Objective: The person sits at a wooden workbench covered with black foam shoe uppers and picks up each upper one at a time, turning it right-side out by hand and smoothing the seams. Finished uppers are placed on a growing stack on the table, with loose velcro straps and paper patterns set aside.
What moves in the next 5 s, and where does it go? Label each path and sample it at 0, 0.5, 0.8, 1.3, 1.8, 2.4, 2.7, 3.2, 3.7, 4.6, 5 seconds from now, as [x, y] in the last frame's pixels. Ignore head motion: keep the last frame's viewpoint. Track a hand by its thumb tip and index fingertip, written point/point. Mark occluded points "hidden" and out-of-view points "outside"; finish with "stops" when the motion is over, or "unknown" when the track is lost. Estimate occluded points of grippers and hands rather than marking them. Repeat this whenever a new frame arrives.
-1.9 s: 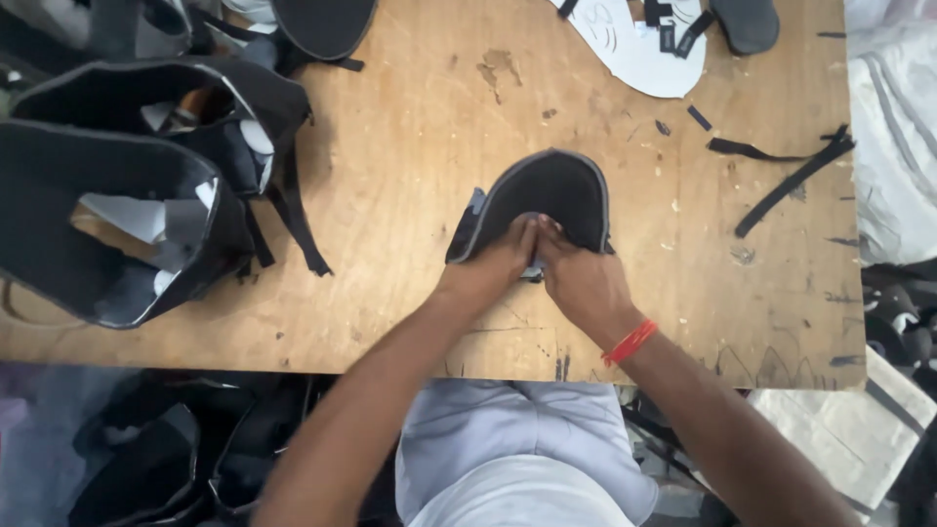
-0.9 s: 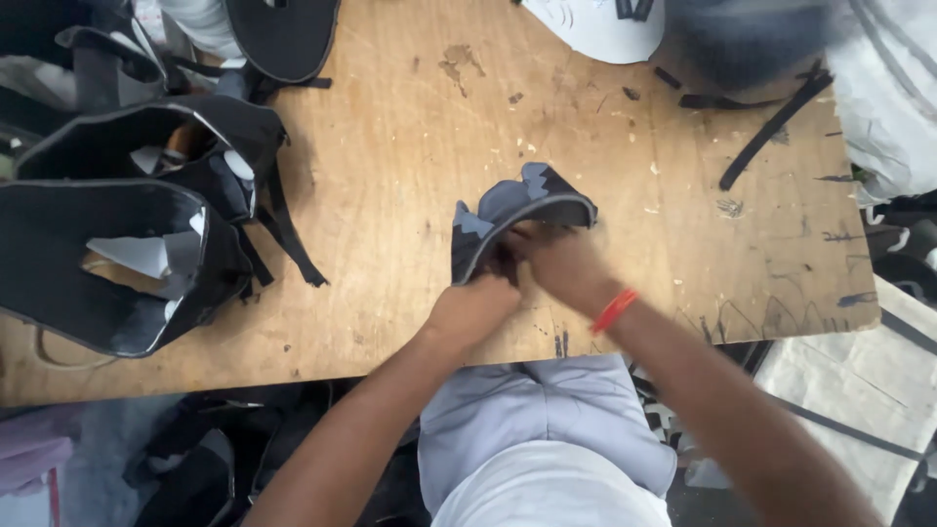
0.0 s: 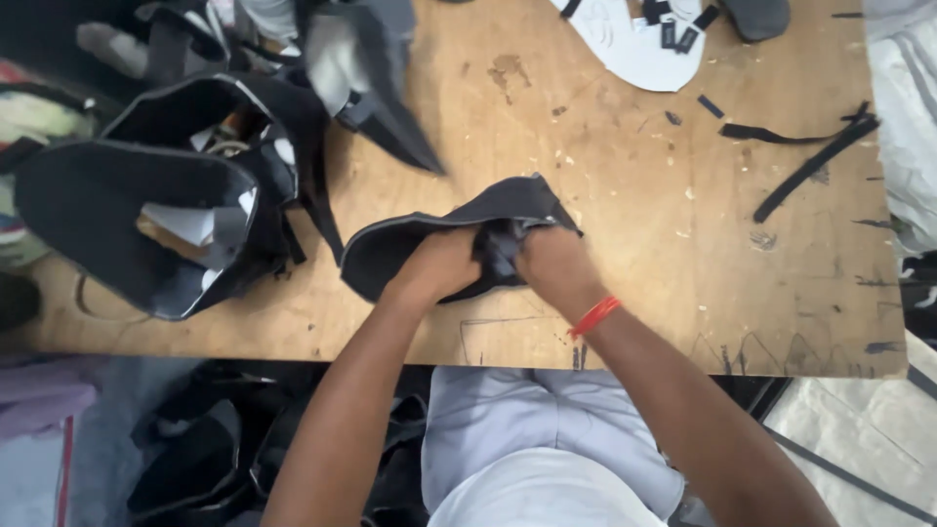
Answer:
black shoe upper with grey trim: [466, 234] [456, 252] [476, 244] [502, 221] [503, 232] [509, 246] [512, 250] [488, 262] [542, 235] [572, 240] [571, 234]
left hand: [477, 251]/[482, 223] [457, 273]/[477, 225] [497, 254]/[514, 215] [521, 228]/[531, 210] [516, 233]/[524, 216] [492, 270]/[496, 228] [503, 291]/[504, 246] [538, 314]/[540, 280] [533, 270]/[514, 215] [515, 262]/[509, 245] [517, 259]/[509, 255]
right hand: [520, 254]/[535, 257] [529, 254]/[528, 245] [546, 268]/[526, 254] [551, 263]/[543, 252] [548, 266]/[538, 253] [521, 320]/[531, 270] [535, 288]/[536, 267] [520, 274]/[512, 232] [542, 335]/[531, 326] [560, 250]/[548, 225] [550, 243]/[550, 217]

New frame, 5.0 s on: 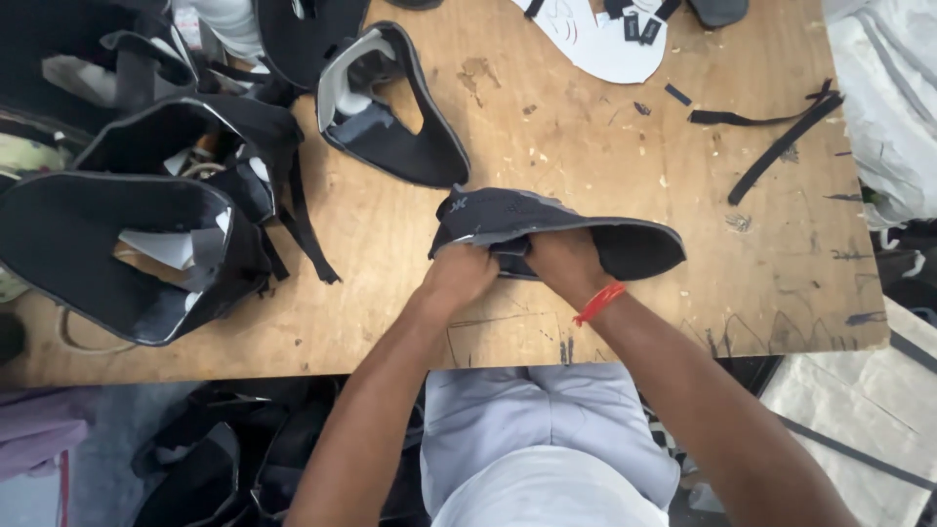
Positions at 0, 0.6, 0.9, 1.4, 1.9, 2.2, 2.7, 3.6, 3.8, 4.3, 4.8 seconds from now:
black shoe upper with grey trim: [545, 230] [540, 225] [533, 230] [520, 232] [536, 232] [533, 238] hidden hidden hidden hidden hidden
black shoe upper with grey zigzag trim: [310, 32] [310, 32] [310, 32] [310, 32] [310, 32] [310, 32] [310, 32] [310, 32] outside outside outside
black shoe upper with grey heel lining: [392, 108] [392, 108] [392, 108] [392, 108] [392, 108] [392, 108] [392, 108] [392, 108] [392, 108] [392, 108] [565, 150]
left hand: [494, 258]/[487, 254] [488, 275]/[491, 256] [514, 288]/[496, 256] [522, 311]/[504, 247] [533, 345]/[518, 274] [536, 335]/[532, 304] [387, 402]/[410, 363] outside outside outside [620, 216]/[646, 183]
right hand: [524, 239]/[521, 215] [526, 231]/[515, 207] [546, 245]/[530, 222] [545, 298]/[510, 289] [519, 262]/[509, 232] [511, 289]/[498, 266] [508, 356]/[473, 342] [553, 124]/[541, 111] [556, 81]/[547, 68] [611, 56]/[604, 43] [755, 61]/[764, 29]

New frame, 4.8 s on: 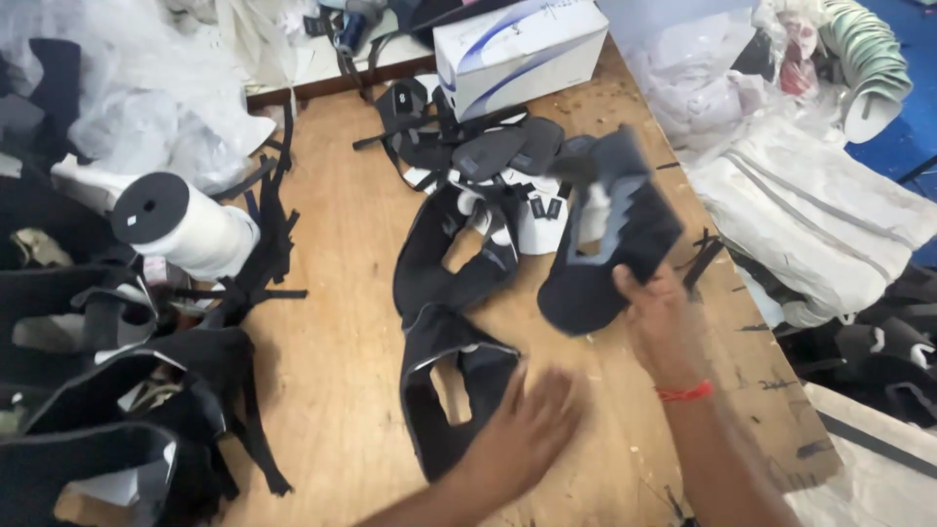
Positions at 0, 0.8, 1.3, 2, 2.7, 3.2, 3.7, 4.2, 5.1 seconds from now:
black shoe upper with grey zigzag trim: [608, 234] [454, 451] outside outside [396, 459] [390, 415] [416, 387] [430, 386] [427, 347]
black shoe upper with grey heel lining: [454, 384] [251, 304] stops
left hand: [539, 412]/[556, 377] [432, 516]/[420, 441] outside [339, 512]/[351, 451] outside/[448, 521] [430, 444]/[421, 404] [426, 422]/[430, 397] [437, 436]/[435, 409] [446, 426]/[424, 386]
right hand: [618, 268]/[619, 239] [555, 467]/[537, 435] outside/[527, 486] outside/[536, 525] [474, 433]/[469, 420] [410, 454]/[394, 428] [453, 405]/[444, 378] [451, 397]/[456, 382] [426, 361]/[433, 335]

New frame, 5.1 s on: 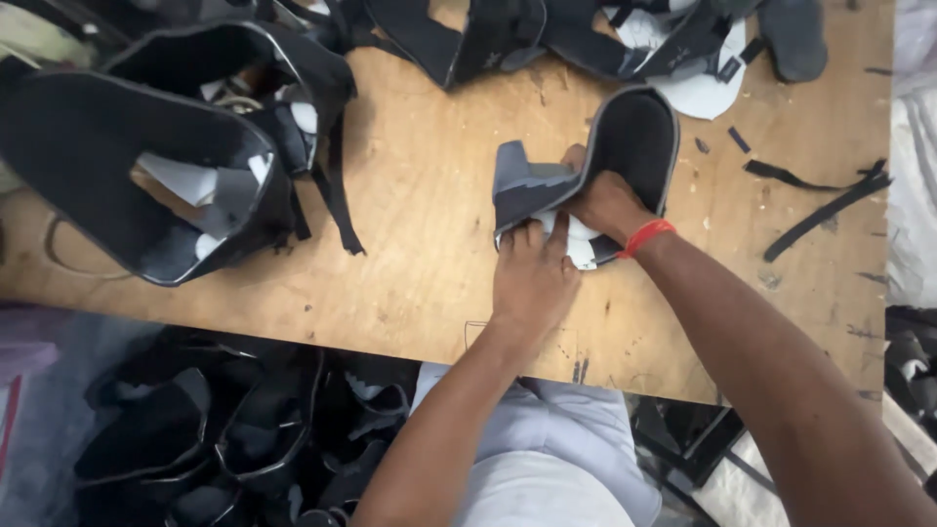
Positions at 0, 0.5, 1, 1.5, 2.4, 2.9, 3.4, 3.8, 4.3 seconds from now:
black shoe upper with grey zigzag trim: [586, 176] [579, 218] [579, 222] [596, 240] [551, 243] [544, 236] [533, 226] [555, 194] [565, 255]
left hand: [567, 263]/[556, 217] [575, 253]/[573, 223] [575, 285]/[570, 251] [561, 265]/[561, 262] [515, 291]/[519, 271] [508, 285]/[522, 254] [512, 261]/[526, 226] [531, 230]/[541, 206] [549, 306]/[555, 274]
right hand: [549, 199]/[560, 177] [572, 251]/[570, 248] [574, 249]/[570, 253] [574, 287]/[562, 256] [559, 266]/[544, 218] [556, 262]/[543, 231] [554, 267]/[544, 224] [563, 249]/[563, 210] [576, 279]/[550, 240]

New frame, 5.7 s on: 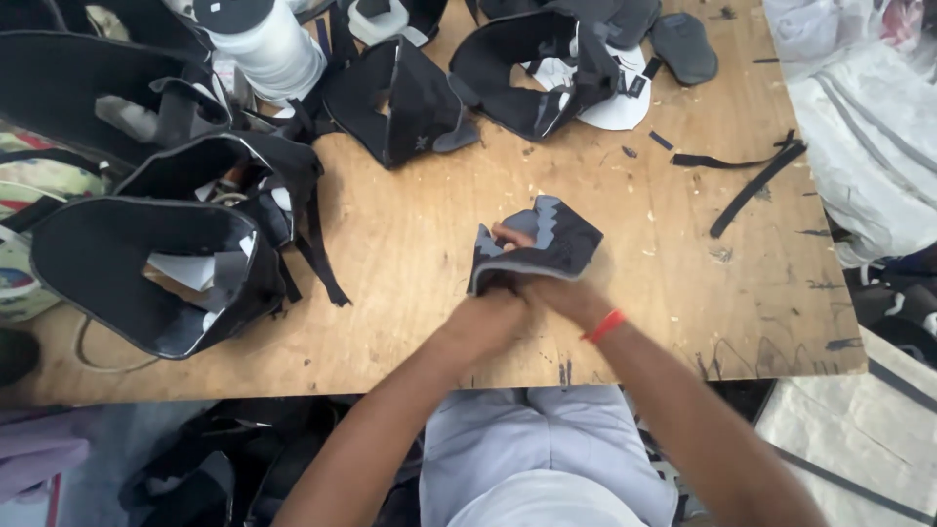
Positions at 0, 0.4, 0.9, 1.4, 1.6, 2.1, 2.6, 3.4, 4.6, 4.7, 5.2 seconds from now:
black shoe upper with grey zigzag trim: [534, 249] [450, 234] [449, 252] [454, 249] [477, 244] [479, 226] [483, 254] [490, 270] [504, 237] stops
left hand: [518, 307]/[521, 290] [470, 255]/[475, 229] [450, 258]/[457, 232] [468, 260]/[473, 233] [493, 238]/[493, 223] [501, 231]/[508, 208] [494, 270]/[499, 243] [484, 297]/[489, 265] [493, 284]/[471, 240] [496, 286]/[470, 237] [477, 279]/[471, 244]
right hand: [509, 260]/[502, 242] [484, 288]/[477, 256] [488, 256]/[480, 237] [505, 272]/[483, 253] [523, 254]/[512, 242] [516, 248]/[515, 239] [510, 283]/[511, 269] [493, 291]/[480, 263] [501, 279]/[484, 265] [507, 264]/[489, 245] [511, 270]/[494, 258]

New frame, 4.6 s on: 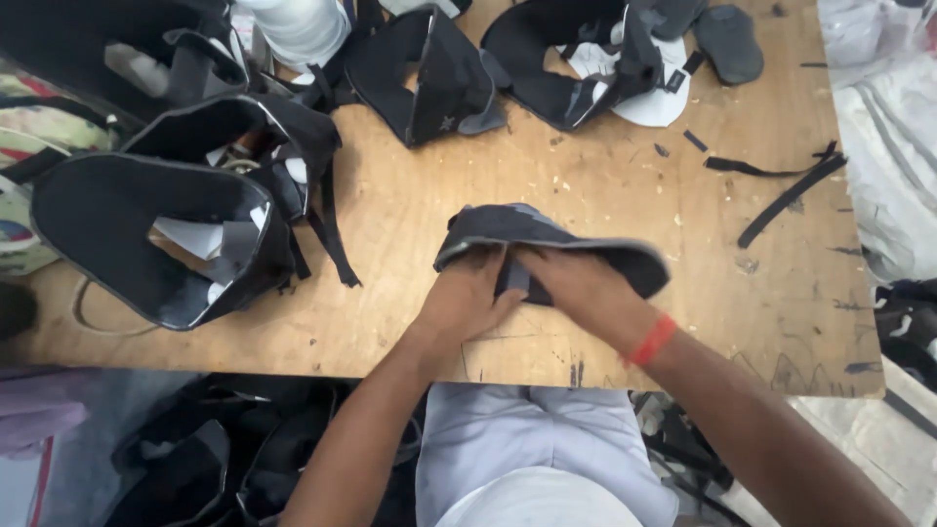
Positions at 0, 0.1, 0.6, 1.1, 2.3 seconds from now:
left hand: [520, 296]/[502, 247] [523, 299]/[501, 244] [504, 288]/[500, 250] [496, 272]/[502, 245] [498, 281]/[505, 247]
right hand: [533, 293]/[515, 276] [538, 277]/[521, 254] [542, 284]/[524, 269] [529, 263]/[514, 241] [538, 250]/[524, 230]

